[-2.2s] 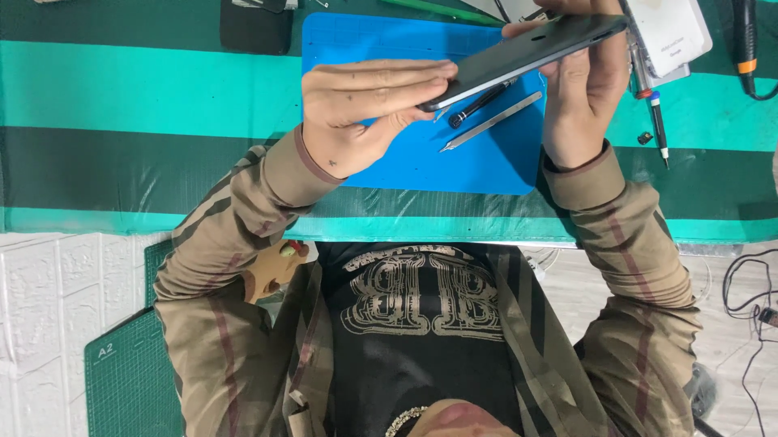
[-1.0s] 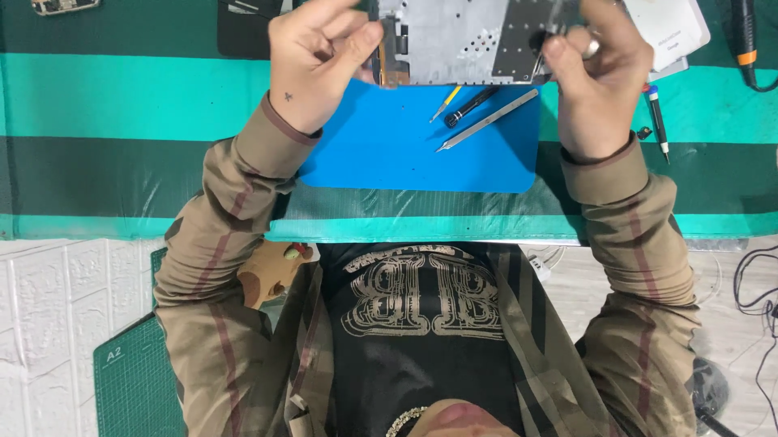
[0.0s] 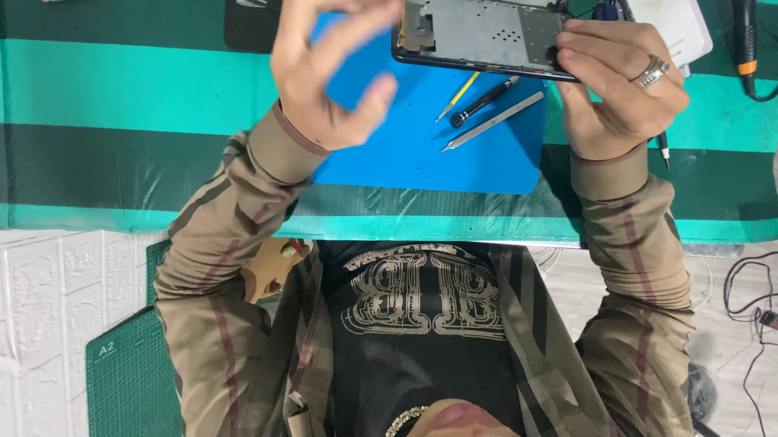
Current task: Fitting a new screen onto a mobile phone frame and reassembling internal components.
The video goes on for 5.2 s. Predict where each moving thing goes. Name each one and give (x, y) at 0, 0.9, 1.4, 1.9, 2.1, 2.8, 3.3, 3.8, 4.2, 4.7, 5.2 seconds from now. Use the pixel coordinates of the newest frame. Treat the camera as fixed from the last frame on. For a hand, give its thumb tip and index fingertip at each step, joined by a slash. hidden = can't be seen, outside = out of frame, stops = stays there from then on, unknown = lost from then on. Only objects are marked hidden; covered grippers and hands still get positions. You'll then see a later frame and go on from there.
phone frame with metal plate: (484, 36) (469, 51) (471, 80) (462, 95) (470, 98) (462, 106) (427, 126) (427, 130) (435, 121) (454, 126) (448, 107)
left hand: (392, 70)/(390, 24) (397, 64)/(399, 68) (446, 118)/(432, 91) (464, 127)/(466, 115) (453, 122)/(462, 111) (434, 102)/(454, 85) (438, 85)/(449, 78) (413, 103)/(440, 91) (427, 78)/(440, 52) (422, 88)/(426, 83) (434, 131)/(421, 135)
right hand: (556, 81)/(558, 57) (534, 94)/(541, 72) (492, 117)/(494, 105) (471, 132)/(467, 126) (469, 129)/(486, 103) (512, 117)/(499, 99) (486, 139)/(468, 136) (489, 156)/(491, 148) (511, 130)/(510, 125) (528, 125)/(527, 121) (468, 121)/(472, 96)

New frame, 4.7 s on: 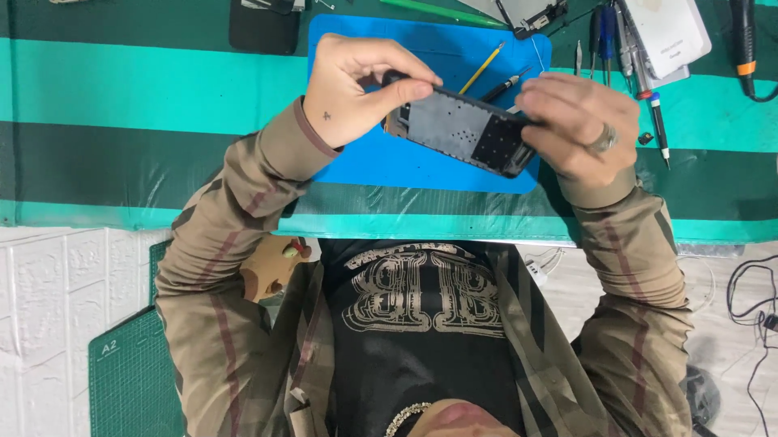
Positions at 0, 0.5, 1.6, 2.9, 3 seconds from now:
phone frame with metal plate: (459, 125) (454, 106) (467, 113) (487, 95) (491, 95)
left hand: (429, 88)/(432, 83) (440, 129)/(427, 133) (456, 126)/(466, 115) (408, 111)/(444, 101) (409, 115)/(445, 105)
right hand: (533, 124)/(532, 121) (473, 120)/(478, 96) (483, 127)/(487, 114) (539, 105)/(537, 80) (536, 108)/(533, 79)

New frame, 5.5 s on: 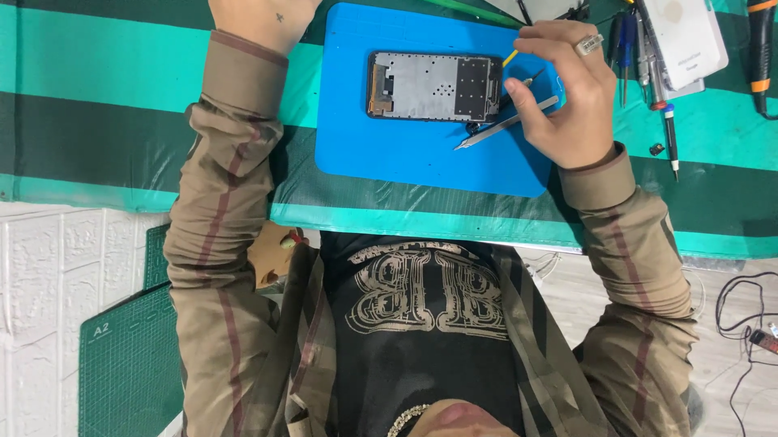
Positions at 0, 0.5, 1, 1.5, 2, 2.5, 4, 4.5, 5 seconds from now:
grey display panel: hidden hidden outside (572, 46) (571, 65) (580, 65) (610, 57) stops
transparent front glass with black border: hidden hidden hidden (494, 73) (498, 66) (497, 31) hidden hidden hidden
right hand: (507, 79)/(519, 45) (506, 80)/(515, 50) (505, 79)/(513, 52) (529, 94)/(552, 15) (554, 102)/outside (578, 97)/(564, 10) (643, 78)/(594, 8) (646, 85)/(600, 8) (649, 87)/(604, 16)

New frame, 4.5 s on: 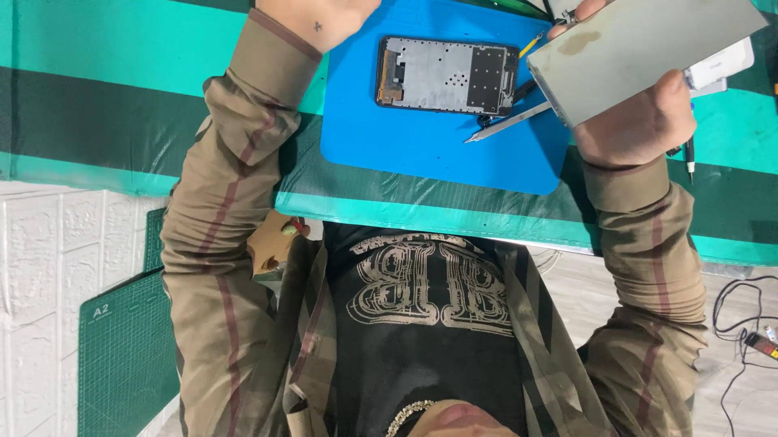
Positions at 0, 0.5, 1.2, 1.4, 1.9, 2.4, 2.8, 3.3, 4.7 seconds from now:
phone frame with metal plate: (446, 76) (446, 76) (446, 76) (447, 73) (446, 71) (445, 86) (490, 95) (500, 97) (504, 110)
grey display panel: (644, 49) (643, 50) (632, 56) (630, 58) (616, 61) (548, 66) (541, 52) (533, 55) (528, 66)
right hand: (673, 80)/outside (676, 83)/(632, 4) (657, 87)/(622, 2) (649, 87)/(626, 2) (629, 89)/(598, 24) (539, 86)/(531, 43) (554, 59)/(578, 10) (567, 54)/(612, 0) (554, 65)/(597, 10)

